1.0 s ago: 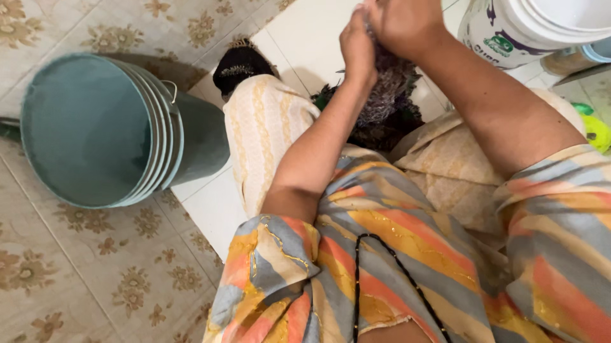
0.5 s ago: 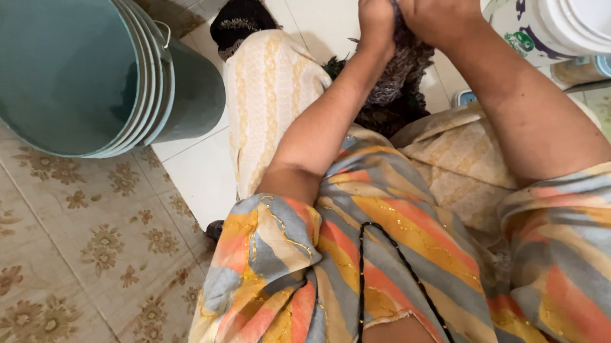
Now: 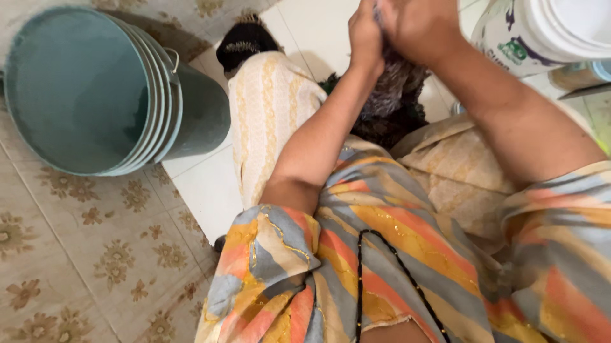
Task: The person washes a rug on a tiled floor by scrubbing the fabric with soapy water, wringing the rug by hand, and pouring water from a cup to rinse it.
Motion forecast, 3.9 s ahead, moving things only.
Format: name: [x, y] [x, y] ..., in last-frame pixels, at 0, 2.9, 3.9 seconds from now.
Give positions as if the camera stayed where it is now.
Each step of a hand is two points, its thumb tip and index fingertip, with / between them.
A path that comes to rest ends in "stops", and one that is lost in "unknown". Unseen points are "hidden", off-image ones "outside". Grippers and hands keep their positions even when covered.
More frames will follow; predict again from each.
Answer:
shaggy rug with green backing: [396, 84] [427, 58] [415, 73]
left hand: [370, 1]/[388, 11] [398, 35]/[399, 5] [428, 31]/[419, 34]

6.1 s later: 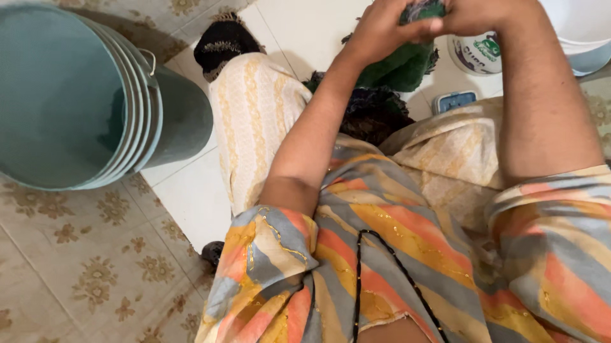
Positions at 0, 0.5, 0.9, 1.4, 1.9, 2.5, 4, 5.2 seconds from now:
shaggy rug with green backing: [399, 62] [427, 40] [424, 45] [399, 52] [380, 57] [379, 84] [382, 93] [385, 93]
left hand: [432, 25]/[426, 3] [400, 16]/[397, 13] [402, 5]/outside outside outside [355, 17]/[372, 20] [345, 15]/[359, 28] [361, 23]/[373, 38]
right hand: [421, 42]/[426, 20] [483, 4]/outside unknown

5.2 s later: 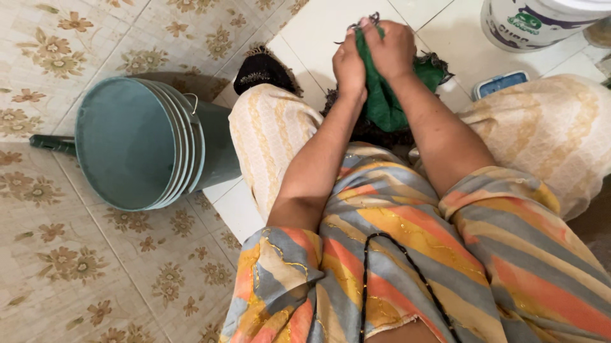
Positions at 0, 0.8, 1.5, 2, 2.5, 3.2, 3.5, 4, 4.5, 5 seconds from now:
shaggy rug with green backing: [385, 93] [380, 101] [377, 102] [381, 97] [382, 97] [382, 96] [379, 78] [369, 69] [369, 53] [389, 76]
left hand: [348, 33]/[363, 44] [336, 33]/[349, 42] [332, 31]/[345, 51] [350, 35]/[363, 56] [353, 42]/[367, 57] [352, 41]/[366, 53] [330, 26]/[345, 30] [314, 17]/[328, 16] [285, 21]/[293, 16] [384, 40]/[361, 1]
right hand: [363, 22]/[378, 46] [346, 38]/[361, 58] [344, 39]/[358, 60] [362, 26]/[374, 49] [363, 27]/[371, 50] [365, 28]/[377, 54] [379, 21]/[366, 28] [383, 74]/[377, 57] [419, 13]/outside [388, 49]/[391, 31]

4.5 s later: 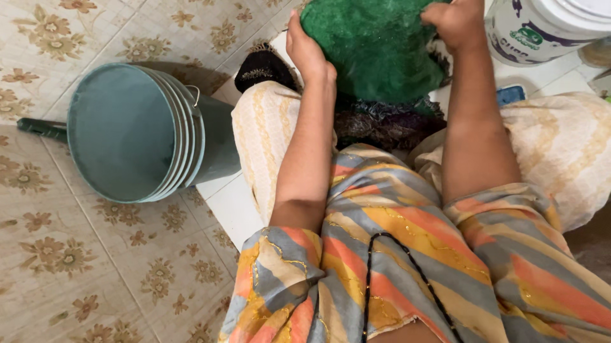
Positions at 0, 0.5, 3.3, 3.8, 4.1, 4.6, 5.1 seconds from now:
shaggy rug with green backing: [377, 52] [396, 76] [377, 103] [382, 97] [374, 99] [376, 100] [378, 94]
left hand: [294, 16]/[303, 12] [394, 39]/outside [344, 53]/[346, 64] [354, 48]/[355, 61] [345, 48]/[350, 64] [344, 46]/[351, 61] [351, 44]/[356, 57]
right hand: [429, 14]/outside [397, 49]/[400, 31] [351, 57]/[359, 56] unknown

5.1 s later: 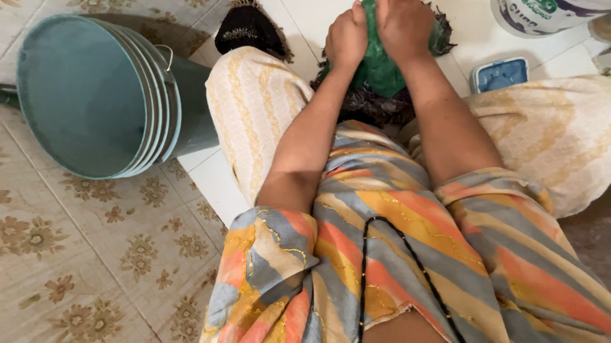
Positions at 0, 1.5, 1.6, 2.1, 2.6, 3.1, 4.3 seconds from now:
right hand: outside/[384, 6] outside/[387, 8] outside/[392, 11] outside/[388, 7] outside/[381, 7] [365, 2]/[377, 18] outside/[385, 5]

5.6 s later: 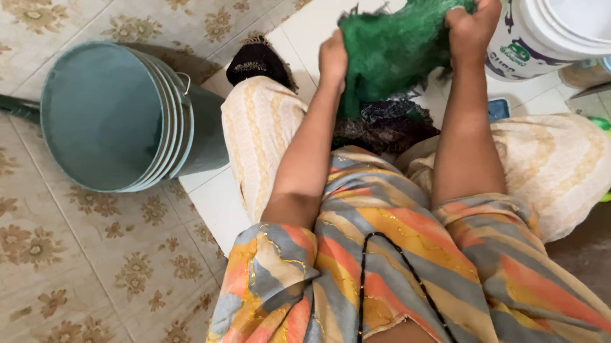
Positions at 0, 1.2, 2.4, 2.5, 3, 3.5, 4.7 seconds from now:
shaggy rug with green backing: [391, 52] [370, 96] [385, 100] [386, 101] [381, 86] [377, 81] [379, 92]
left hand: [339, 32]/[350, 40] [347, 23]/[361, 30] [383, 34]/[383, 56] [381, 35]/[381, 58] [368, 28]/[365, 30] [354, 22]/[352, 30] [372, 55]/[369, 36]
right hand: [452, 17]/[456, 8] [358, 42]/[372, 43] [405, 29]/[398, 53] [401, 28]/[398, 55] [393, 43]/[388, 41] [397, 72]/[404, 62] [395, 83]/[398, 67]

